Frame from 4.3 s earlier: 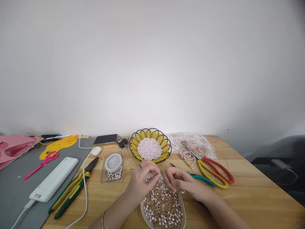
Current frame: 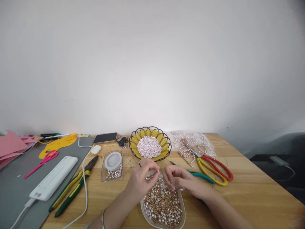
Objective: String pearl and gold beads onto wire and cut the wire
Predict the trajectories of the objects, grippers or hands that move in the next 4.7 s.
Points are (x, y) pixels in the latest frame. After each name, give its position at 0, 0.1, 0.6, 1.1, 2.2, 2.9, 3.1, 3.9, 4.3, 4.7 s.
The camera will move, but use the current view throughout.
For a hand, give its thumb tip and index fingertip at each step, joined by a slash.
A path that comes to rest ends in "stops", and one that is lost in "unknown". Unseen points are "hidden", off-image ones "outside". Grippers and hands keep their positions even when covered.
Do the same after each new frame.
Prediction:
thin wire strung with beads: (170, 181) (170, 181) (167, 179) (164, 177) (166, 170) (166, 168) (171, 168) (169, 183) (169, 185) (169, 186)
white pearl bead: (159, 170) (159, 170) (162, 175) (164, 175) hidden hidden hidden hidden hidden hidden
left hand: (156, 170)/(158, 172) (156, 171)/(158, 172) (161, 174)/(163, 175) (160, 171)/(159, 177) (162, 185)/(165, 185) (160, 179)/(163, 181) (156, 176)/(159, 180) (156, 175)/(151, 172) (157, 177)/(156, 176) (159, 179)/(155, 177)
right hand: (168, 182)/(175, 184) (168, 182)/(175, 184) (166, 180)/(173, 184) (167, 180)/(168, 182) (166, 170)/(168, 173) (168, 168)/(167, 170) (172, 169)/(173, 171) (168, 187)/(174, 188) (168, 189)/(174, 189) (167, 190)/(173, 190)

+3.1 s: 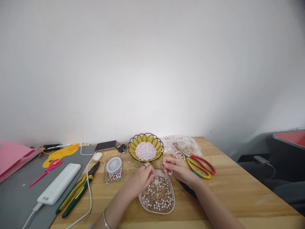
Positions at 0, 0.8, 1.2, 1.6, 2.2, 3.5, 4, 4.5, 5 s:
thin wire strung with beads: (164, 165) (162, 176) (162, 178) (162, 178) (162, 179) (163, 164) (161, 166) stops
left hand: (153, 174)/(155, 177) (151, 170)/(148, 169) (153, 172)/(152, 172) (154, 173)/(151, 173) (154, 174)/(151, 173) (154, 187)/(155, 188) (157, 179)/(155, 181) (160, 190)/(161, 191) (160, 205)/(162, 193)
right hand: (164, 164)/(166, 168) (161, 178)/(166, 180) (161, 180)/(166, 181) (161, 181)/(166, 181) (160, 181)/(166, 181) (162, 165)/(164, 169) (160, 166)/(163, 172) (160, 169)/(163, 173) (160, 169)/(162, 173)

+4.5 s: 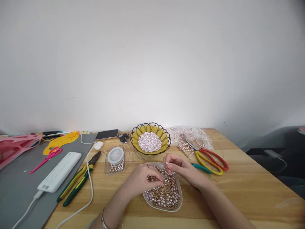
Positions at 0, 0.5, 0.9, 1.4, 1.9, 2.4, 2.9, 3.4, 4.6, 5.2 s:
thin wire strung with beads: (167, 163) (167, 164) (167, 164) (167, 164) (167, 165) (167, 175) (167, 176) (166, 175) (168, 162) (167, 162)
left hand: (165, 185)/(166, 186) (165, 200)/(167, 188) (161, 194)/(163, 186) (156, 188)/(158, 190) (159, 177)/(161, 178) (157, 165)/(154, 164) (158, 169)/(155, 168) (158, 169)/(154, 168) (159, 192)/(162, 188) (161, 183)/(161, 187)
right hand: (167, 165)/(169, 169) (167, 165)/(169, 169) (166, 165)/(169, 169) (166, 165)/(168, 169) (166, 166)/(169, 170) (167, 178)/(170, 179) (167, 179)/(170, 179) (165, 179)/(169, 179) (167, 164)/(169, 168) (167, 164)/(169, 168)

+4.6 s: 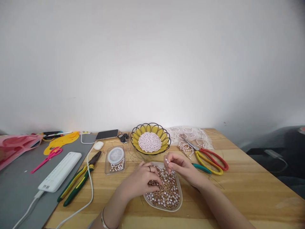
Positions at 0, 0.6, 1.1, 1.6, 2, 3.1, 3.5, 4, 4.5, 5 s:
thin wire strung with beads: (168, 162) (167, 162) (168, 172) (168, 176) (167, 176) (167, 176) (167, 175) (167, 169) (169, 162) (169, 161)
left hand: (159, 192)/(162, 188) (161, 182)/(161, 187) (158, 169)/(157, 170) (158, 169)/(157, 169) (159, 170)/(157, 170) (158, 170)/(158, 170) (158, 170)/(158, 171) (154, 164)/(156, 164) (154, 174)/(157, 174) (151, 171)/(157, 172)
right hand: (167, 164)/(169, 168) (167, 164)/(169, 168) (167, 176)/(172, 176) (167, 180)/(171, 179) (167, 180)/(171, 179) (167, 180)/(171, 180) (166, 180)/(170, 179) (168, 172)/(168, 174) (169, 164)/(171, 168) (169, 164)/(171, 168)

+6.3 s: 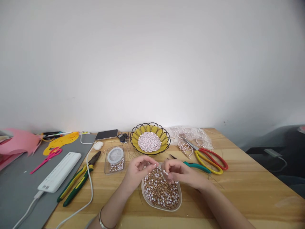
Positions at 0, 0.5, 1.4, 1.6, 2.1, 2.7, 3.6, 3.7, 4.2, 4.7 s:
thin wire strung with beads: (166, 173) (166, 173) (163, 169) (165, 164) (166, 163) (167, 162) (163, 162) (164, 161) (163, 161) (164, 165)
left hand: (157, 165)/(156, 165) (156, 165)/(156, 165) (157, 167)/(159, 160) (151, 161)/(154, 161) (150, 169)/(152, 168) (151, 172)/(152, 170) (150, 168)/(152, 170) (150, 168)/(152, 170) (153, 171)/(153, 173) (158, 164)/(154, 167)
right hand: (165, 177)/(170, 177) (166, 176)/(170, 176) (164, 174)/(166, 176) (166, 169)/(166, 171) (165, 168)/(166, 169) (164, 170)/(168, 168) (162, 165)/(166, 166) (162, 165)/(166, 165) (162, 164)/(166, 165) (165, 169)/(168, 170)

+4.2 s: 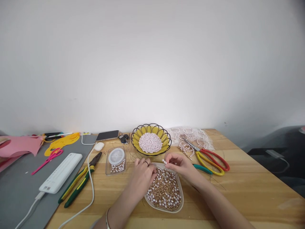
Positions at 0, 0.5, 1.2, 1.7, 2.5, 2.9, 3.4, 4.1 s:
thin wire strung with beads: (164, 162) (166, 166) (165, 169) (164, 170) (163, 168) (162, 169) (162, 170) (164, 164)
left hand: (154, 173)/(155, 174) (159, 165)/(156, 168) (157, 166)/(154, 163) (157, 166)/(154, 163) (153, 164)/(157, 164) (159, 169)/(158, 167) (156, 166)/(156, 171) (156, 180)/(156, 181)
right hand: (164, 165)/(167, 166) (166, 170)/(169, 171) (165, 174)/(169, 175) (165, 175)/(169, 175) (163, 172)/(168, 173) (162, 172)/(166, 173) (163, 173)/(167, 174) (165, 166)/(168, 168)

